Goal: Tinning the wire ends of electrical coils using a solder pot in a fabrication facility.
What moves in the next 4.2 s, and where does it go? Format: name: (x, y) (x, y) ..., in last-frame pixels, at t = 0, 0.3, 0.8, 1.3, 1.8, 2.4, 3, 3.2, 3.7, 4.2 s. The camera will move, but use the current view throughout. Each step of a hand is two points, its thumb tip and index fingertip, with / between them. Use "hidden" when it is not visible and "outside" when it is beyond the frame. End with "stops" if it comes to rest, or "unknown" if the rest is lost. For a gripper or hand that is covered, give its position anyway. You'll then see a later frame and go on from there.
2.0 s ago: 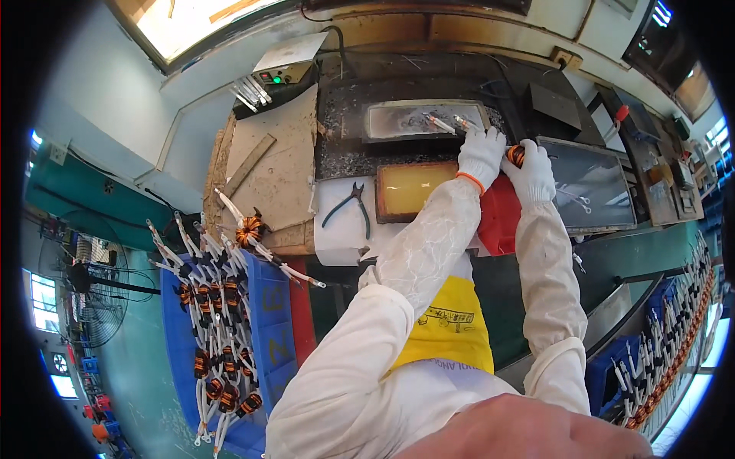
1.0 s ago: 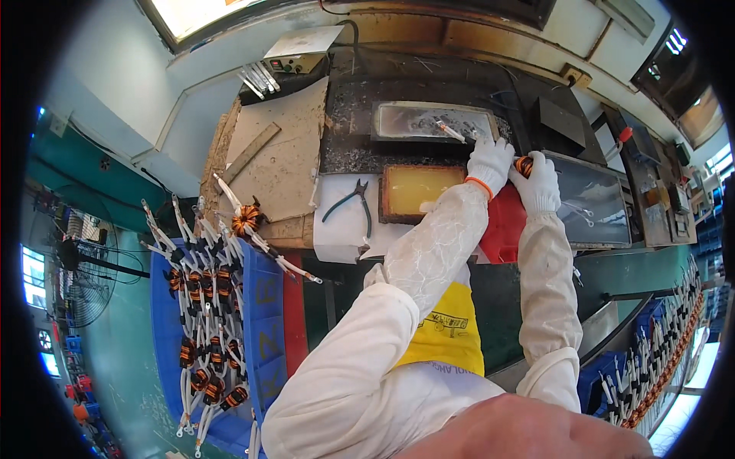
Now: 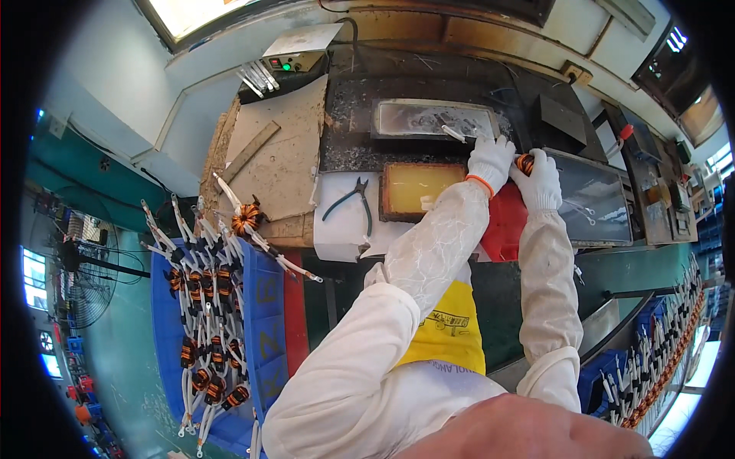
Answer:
copper toroidal coil with white leads: (524, 163) (524, 163) (524, 163) (525, 164) (524, 164) (524, 164) (523, 164) (523, 168) (531, 183) (538, 190)
left hand: (504, 157)/(505, 151) (504, 157)/(505, 152) (504, 156)/(505, 150) (504, 157)/(505, 151) (504, 156)/(505, 151) (505, 156)/(504, 151) (503, 156)/(505, 149) (504, 161)/(506, 154) (513, 173)/(514, 167) (507, 233)/(518, 204)
right hand: (513, 169)/(532, 153) (513, 169)/(532, 154) (513, 168)/(532, 153) (514, 169)/(532, 154) (513, 168)/(532, 154) (513, 168)/(532, 154) (513, 169)/(532, 155) (514, 174)/(533, 159) (520, 190)/(541, 175) (523, 197)/(544, 178)

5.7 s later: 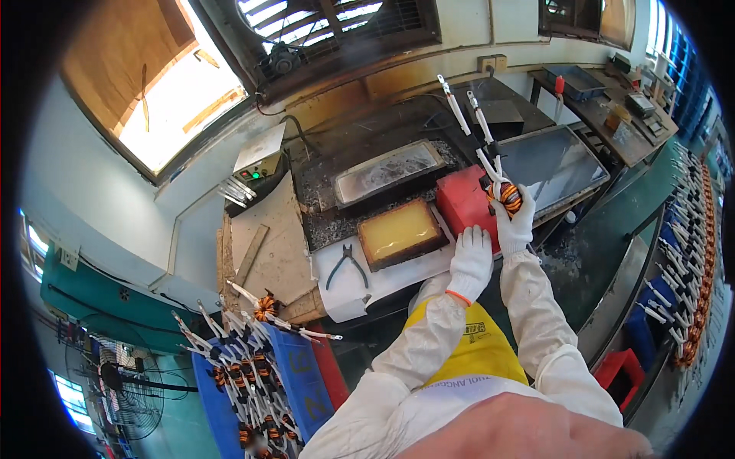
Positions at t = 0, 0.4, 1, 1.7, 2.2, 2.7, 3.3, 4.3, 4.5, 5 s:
left hand: (487, 254)/(483, 231) (487, 253)/(483, 232) (506, 203)/(514, 178) (482, 194)/(472, 185) stops

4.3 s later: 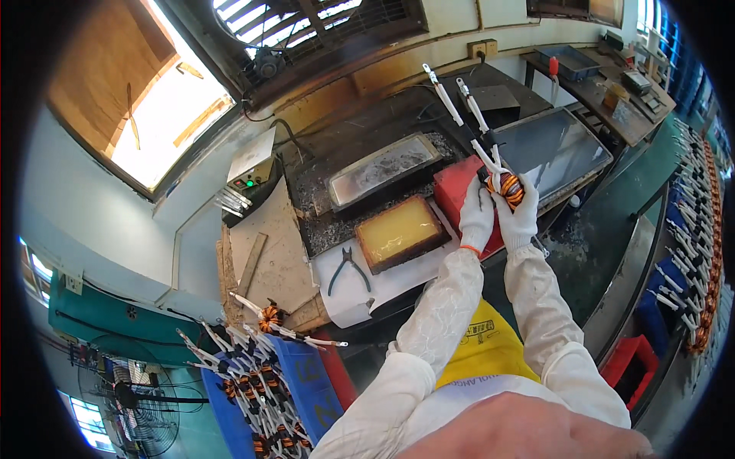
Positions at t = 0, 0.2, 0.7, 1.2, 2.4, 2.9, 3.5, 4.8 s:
copper toroidal coil with white leads: (509, 188) (509, 189) (509, 190) (509, 190) (592, 227) (597, 227) (636, 294) (690, 350)
right hand: (497, 195)/(522, 176) (497, 195)/(522, 176) (498, 195)/(522, 177) (497, 195)/(522, 177) (594, 235)/(598, 213) (601, 236)/(605, 215) (639, 306)/(645, 282) (691, 363)/(702, 347)

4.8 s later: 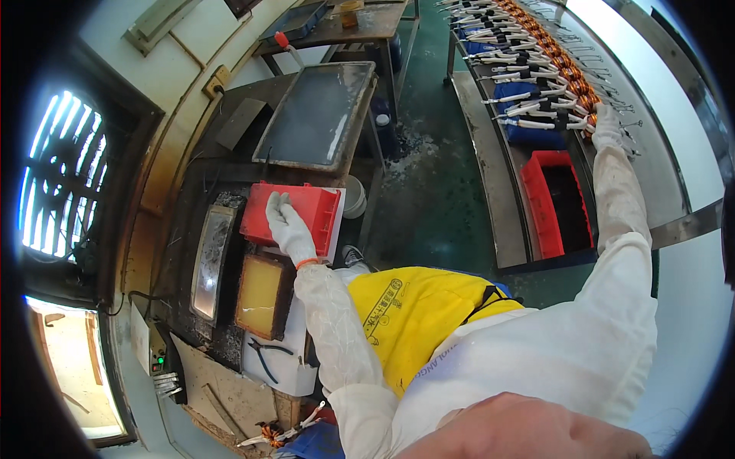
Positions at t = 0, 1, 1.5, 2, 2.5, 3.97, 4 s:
copper toroidal coil with white leads: (271, 436) (271, 436) (271, 436) (271, 436) (267, 426) (261, 424) (260, 423)
left hand: (285, 201)/(279, 189) (287, 202)/(281, 190) (285, 202)/(281, 195) (252, 326)/(249, 319) (255, 413)/(261, 424) (263, 417)/(270, 436) (266, 418)/(270, 438)
right hand: (606, 127)/(603, 109) (577, 117)/(601, 105) (586, 111)/(598, 106) (385, 241)/(376, 242) (366, 360)/(360, 361) stops

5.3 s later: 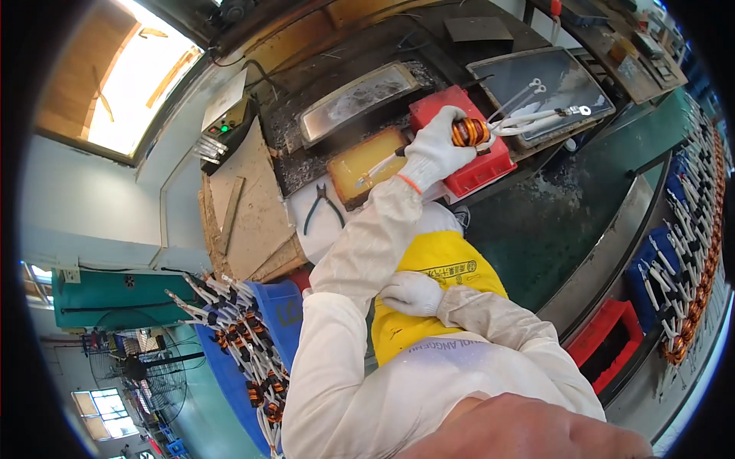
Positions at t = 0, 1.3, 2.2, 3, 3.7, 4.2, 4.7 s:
copper toroidal coil with white leads: (469, 132) (448, 136) (441, 128) (442, 124) (442, 124) (442, 124) (435, 116)
left hand: (481, 149)/(455, 118) (375, 183)/(396, 180) (444, 164)/(424, 138) (434, 132)/(427, 118) (436, 133)/(429, 121) (436, 132)/(430, 124) (427, 118)/(422, 109)
right hand: (388, 304)/(385, 300) (464, 149)/(463, 117) (453, 138)/(463, 111) (449, 131)/(459, 106) (449, 131)/(458, 105) (456, 136)/(456, 104) (453, 131)/(450, 94)

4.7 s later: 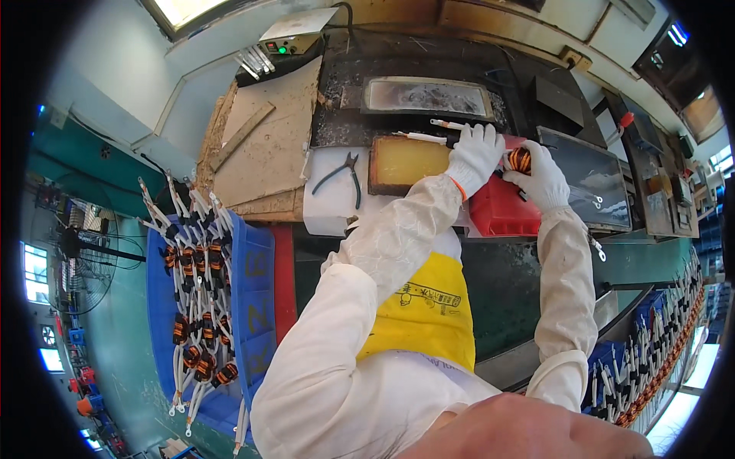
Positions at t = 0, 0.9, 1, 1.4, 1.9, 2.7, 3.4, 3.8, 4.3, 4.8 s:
copper toroidal coil with white leads: (519, 160) (510, 133) stops
left hand: (490, 152)/(491, 142) (494, 126)/(496, 119) stops
right hand: (509, 176)/(524, 144) (501, 142)/(521, 122) stops

